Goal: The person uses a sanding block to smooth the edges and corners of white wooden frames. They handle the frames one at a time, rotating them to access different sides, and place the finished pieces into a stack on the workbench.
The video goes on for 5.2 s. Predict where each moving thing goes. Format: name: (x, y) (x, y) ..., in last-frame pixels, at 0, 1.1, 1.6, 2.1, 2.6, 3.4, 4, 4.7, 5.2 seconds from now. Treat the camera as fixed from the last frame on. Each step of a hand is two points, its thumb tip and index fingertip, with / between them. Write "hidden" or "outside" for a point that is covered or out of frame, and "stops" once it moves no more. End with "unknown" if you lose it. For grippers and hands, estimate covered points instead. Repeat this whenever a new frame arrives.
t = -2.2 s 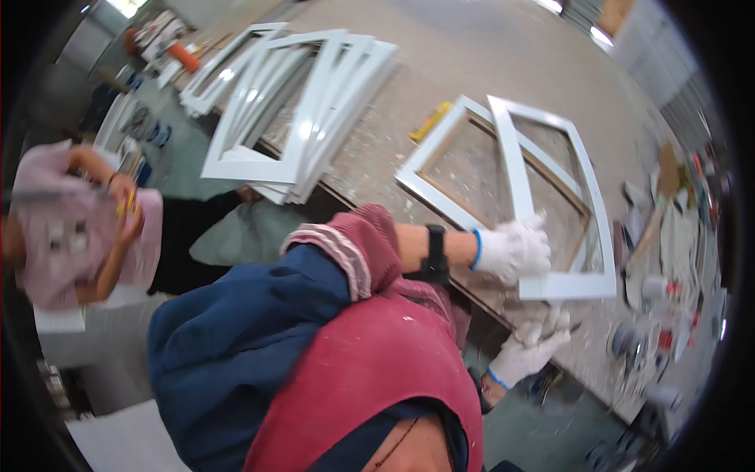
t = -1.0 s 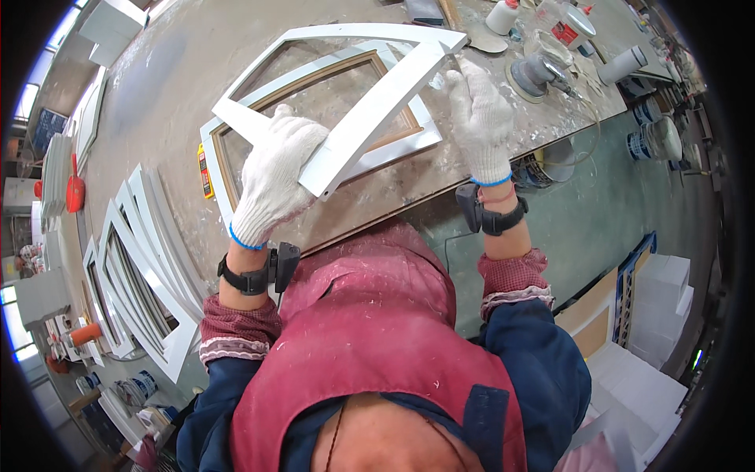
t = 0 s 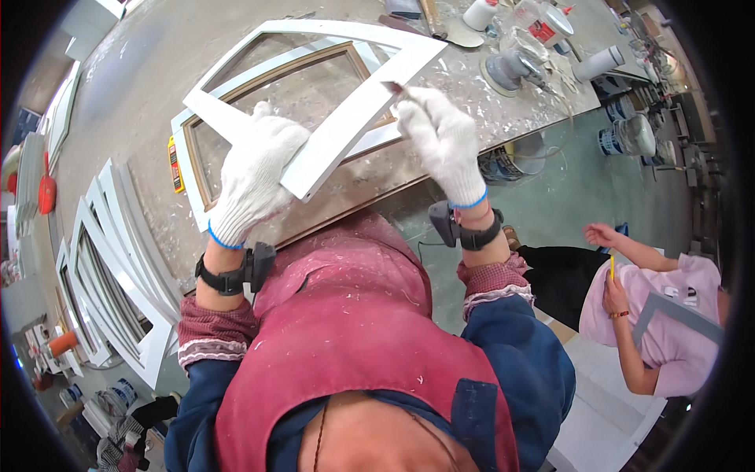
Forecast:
white wooden frame: (316, 94) (314, 120) (331, 90) (280, 108) (296, 100) (297, 96) (343, 73) (319, 125) (122, 155)
small flat sanding block: (395, 90) (431, 136) (469, 76) (371, 25) (207, 29) (251, 199) (234, 51) (388, 37) (511, 62)
left hand: (302, 168)/(305, 140) (235, 120)/(235, 123) (268, 190)/(255, 139) (328, 216)/(299, 158) (344, 228)/(325, 161) (369, 225)/(338, 152) (429, 241)/(409, 152) (256, 174)/(278, 164) (114, 300)/(120, 264)
right hand: (403, 103)/(401, 91) (422, 146)/(421, 141) (466, 84)/(461, 86) (388, 13)/(383, 17) (218, 26)/(213, 14) (289, 215)/(253, 192) (230, 42)/(268, 3) (402, 38)/(406, 51) (513, 74)/(503, 75)

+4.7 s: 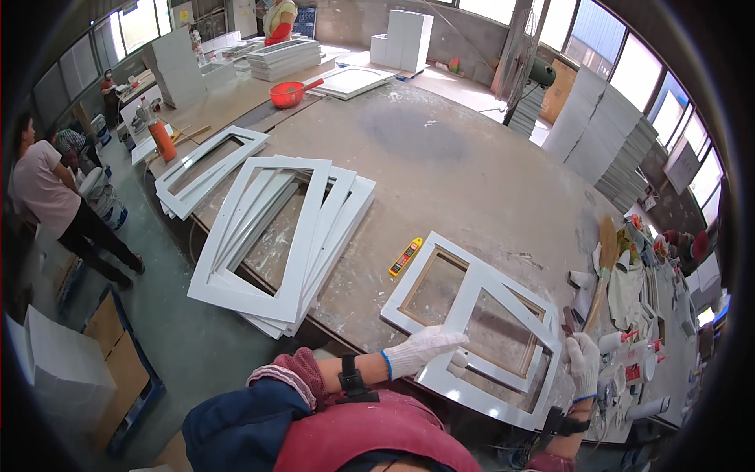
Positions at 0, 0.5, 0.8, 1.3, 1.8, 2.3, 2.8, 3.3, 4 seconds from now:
white wooden frame: (495, 342) (431, 226) (273, 219) (269, 227) stops
white wooden frame: (474, 313) (474, 313) (474, 313) (474, 313) (470, 310) (459, 312) (476, 321) (471, 322) (468, 326)
small flat sanding block: (569, 332) (602, 385) (580, 369) (557, 383) (524, 387) (485, 407) (495, 411) (528, 370) (575, 326)
left hand: (464, 337)/(466, 341) (326, 269)/(345, 258) (221, 273)/(236, 263) (242, 296)/(244, 311) (457, 370)/(475, 349) (452, 377)/(475, 356) (460, 383)/(479, 360) (444, 396)/(467, 366) (441, 404)/(457, 369)
right hand: (574, 339)/(567, 346) (597, 393)/(593, 391) (580, 374)/(574, 372) (548, 388)/(553, 379) (516, 393)/(532, 383) (478, 415)/(485, 403) (496, 419)/(494, 415) (530, 383)/(525, 379) (572, 337)/(576, 328)

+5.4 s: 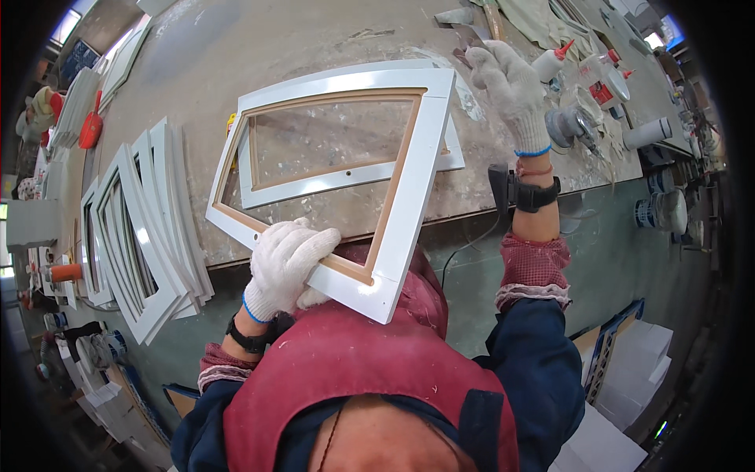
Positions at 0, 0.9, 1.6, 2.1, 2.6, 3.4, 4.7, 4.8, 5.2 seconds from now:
white wooden frame: (333, 175) (333, 176) (331, 177) (326, 185) (328, 183) (245, 196) (376, 136) (381, 135) (385, 137)
small flat sanding block: (468, 39) (428, 134) (432, 155) (464, 59) (430, 174) (433, 258) (496, 151) (509, 148) (506, 137)
left hand: (342, 288)/(332, 235) (345, 277)/(335, 226) (337, 271)/(331, 222) (335, 272)/(329, 224) (345, 265)/(335, 213) (324, 235)/(317, 200) (373, 203)/(388, 185) stops
right hand: (477, 55)/(472, 49) (443, 164)/(439, 134) (442, 173)/(436, 156) (463, 72)/(465, 58) (440, 197)/(429, 173) (409, 281)/(408, 225) (492, 165)/(497, 155) (499, 162)/(502, 153) (500, 150)/(509, 136)

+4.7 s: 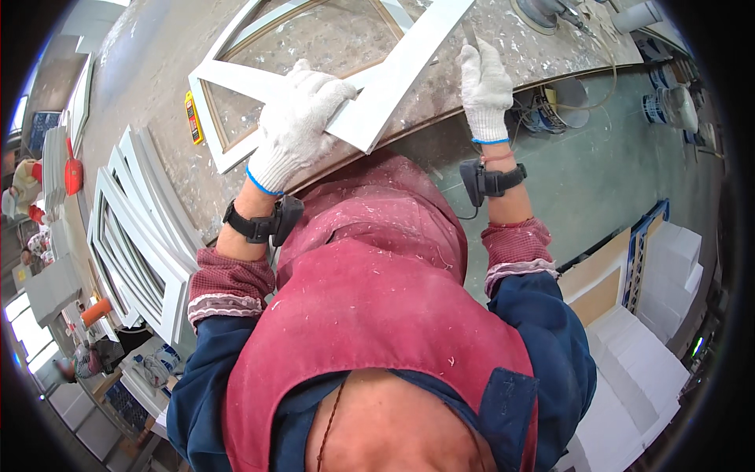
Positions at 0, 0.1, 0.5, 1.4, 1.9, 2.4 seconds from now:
white wooden frame: (324, 47) (328, 45) (334, 45) (333, 62) (352, 72) (367, 56)
small flat sanding block: (470, 34) (484, 29) (475, 16) (474, 79) (499, 101) (531, 72)
left hand: (344, 117)/(353, 92) (343, 117)/(353, 92) (338, 116)/(348, 91) (398, 138)/(394, 124) (233, 85)/(230, 92) (307, 128)/(296, 96)
right hand: (470, 49)/(474, 40) (476, 45)/(479, 37) (471, 30)/(478, 15) (460, 91)/(457, 82) (490, 113)/(488, 102) (527, 80)/(522, 77)

